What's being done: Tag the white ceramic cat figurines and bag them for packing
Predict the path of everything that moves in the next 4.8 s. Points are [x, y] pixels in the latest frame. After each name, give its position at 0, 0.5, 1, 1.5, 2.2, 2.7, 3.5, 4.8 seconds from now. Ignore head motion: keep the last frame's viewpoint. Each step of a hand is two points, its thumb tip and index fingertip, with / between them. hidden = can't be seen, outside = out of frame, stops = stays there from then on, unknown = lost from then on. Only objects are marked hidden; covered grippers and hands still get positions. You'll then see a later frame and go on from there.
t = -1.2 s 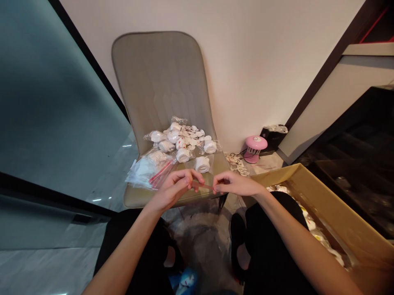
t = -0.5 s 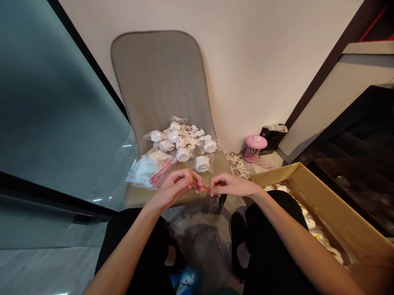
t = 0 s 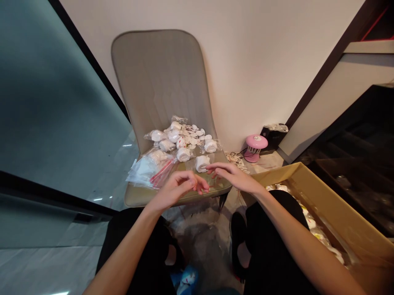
thin pink plastic strip: [207, 189] [207, 188] [206, 184] [203, 183] [202, 181] [202, 179] [202, 171] [202, 165]
left hand: [197, 181]/[195, 191] [202, 184]/[201, 194] [197, 181]/[195, 191] [190, 180]/[188, 190] [188, 177]/[186, 190] [188, 175]/[185, 185] [181, 171]/[177, 182] [170, 167]/[165, 177]
right hand: [215, 170]/[206, 168] [210, 180]/[211, 192] [211, 180]/[211, 190] [217, 176]/[221, 188] [219, 172]/[225, 188] [220, 172]/[225, 184] [224, 167]/[231, 177] [235, 156]/[244, 166]

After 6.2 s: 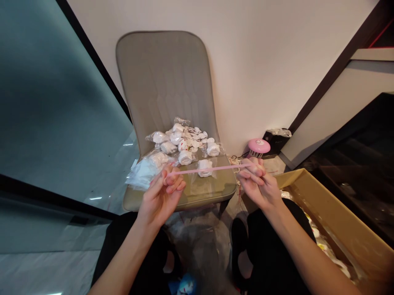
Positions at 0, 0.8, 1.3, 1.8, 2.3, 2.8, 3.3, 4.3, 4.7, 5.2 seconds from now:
thin pink plastic strip: [210, 170] [207, 169] [204, 169] [203, 189] [205, 206] [208, 203] [208, 200] [208, 202] stops
left hand: [170, 173]/[163, 181] [164, 173]/[158, 179] [160, 171]/[153, 179] [155, 199]/[155, 212] [165, 223]/[164, 236] [173, 218]/[171, 229] [175, 210]/[172, 221] [177, 210]/[174, 219] [174, 211]/[172, 221] [170, 212]/[169, 222]
right hand: [256, 160]/[262, 172] [257, 158]/[263, 170] [259, 158]/[264, 172] [249, 174]/[252, 187] [242, 177]/[245, 188] [242, 175]/[245, 186] [239, 175]/[241, 184] [239, 184]/[243, 190] [242, 183]/[245, 189] [243, 183]/[246, 189]

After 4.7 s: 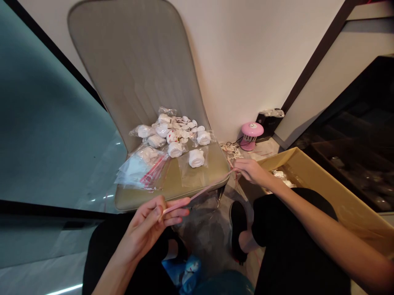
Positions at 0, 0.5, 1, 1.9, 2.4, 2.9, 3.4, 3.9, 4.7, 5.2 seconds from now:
thin pink plastic strip: [201, 193] [200, 194] [199, 194] [198, 196] [197, 197] [250, 162] [225, 175] [215, 180] [210, 177] [214, 178]
left hand: [163, 208]/[161, 218] [159, 209]/[158, 220] [157, 212]/[157, 221] [155, 215]/[152, 225] [153, 217]/[151, 226] unknown
right hand: [235, 169]/[239, 175] [236, 169]/[240, 175] [236, 170]/[240, 175] [238, 170]/[241, 176] [239, 170]/[241, 176] [254, 161]/[257, 167] [233, 169]/[228, 171] [218, 182]/[215, 179] [213, 180]/[207, 169] [216, 177]/[217, 180]

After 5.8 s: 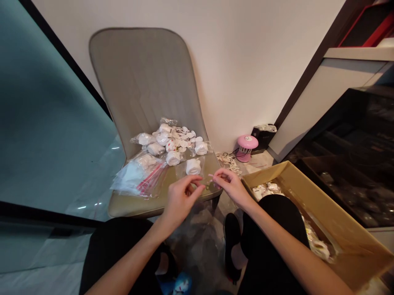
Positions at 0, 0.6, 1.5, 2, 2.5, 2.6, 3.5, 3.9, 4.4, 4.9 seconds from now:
thin pink plastic strip: [211, 176] [208, 186] [215, 177] [211, 191] [213, 195] [212, 194] [206, 183] [204, 187] [206, 186] [217, 181]
left hand: [202, 185]/[201, 180] [207, 185]/[207, 189] [203, 183]/[203, 188] [209, 189]/[210, 192] [209, 193]/[211, 194] [209, 192]/[210, 193] [203, 185]/[204, 183] [204, 185]/[204, 184] [206, 186]/[205, 184] [201, 185]/[204, 186]
right hand: [213, 178]/[215, 180] [208, 182]/[207, 185] [220, 171]/[217, 176] [211, 188]/[208, 193] [211, 193]/[212, 195] [211, 191]/[212, 195] [209, 186]/[207, 187] [205, 189]/[203, 189] [208, 185]/[205, 186] [216, 175]/[216, 180]

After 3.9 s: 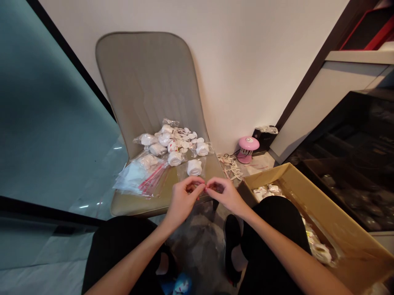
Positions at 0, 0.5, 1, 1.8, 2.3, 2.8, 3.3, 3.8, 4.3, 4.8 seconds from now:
thin pink plastic strip: [206, 187] [208, 186] [218, 181] [221, 177] [226, 176] [228, 177] [228, 176] [237, 156] [235, 155] [230, 157]
left hand: [205, 185]/[205, 184] [207, 186]/[206, 184] [203, 185]/[205, 186] [209, 193]/[213, 196] [212, 198]/[216, 200] [216, 204]/[221, 207] [216, 205]/[222, 207] [183, 155]/[187, 154] [170, 146]/[173, 147] [172, 148]/[175, 148]
right hand: [206, 189]/[205, 189] [210, 185]/[206, 186] [218, 176]/[217, 181] [221, 175]/[220, 174] [228, 167]/[230, 180] [227, 168]/[230, 179] [227, 168]/[227, 174] [233, 148]/[239, 156] [233, 152]/[240, 158] [227, 155]/[235, 160]

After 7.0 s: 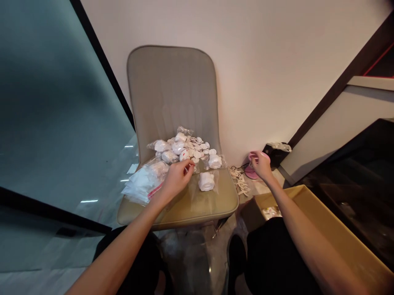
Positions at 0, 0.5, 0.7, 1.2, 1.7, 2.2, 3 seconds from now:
left hand: [191, 168]/[195, 168] [191, 211]/[201, 202] [193, 205]/[197, 203] [193, 205]/[199, 203] [195, 200]/[198, 197] [193, 189]/[193, 193] [195, 186]/[195, 191]
right hand: [252, 158]/[250, 153] [227, 199]/[217, 197] [220, 200]/[213, 200] [222, 201]/[216, 201] [222, 194]/[218, 193] [222, 185]/[220, 187] [221, 181]/[220, 184]

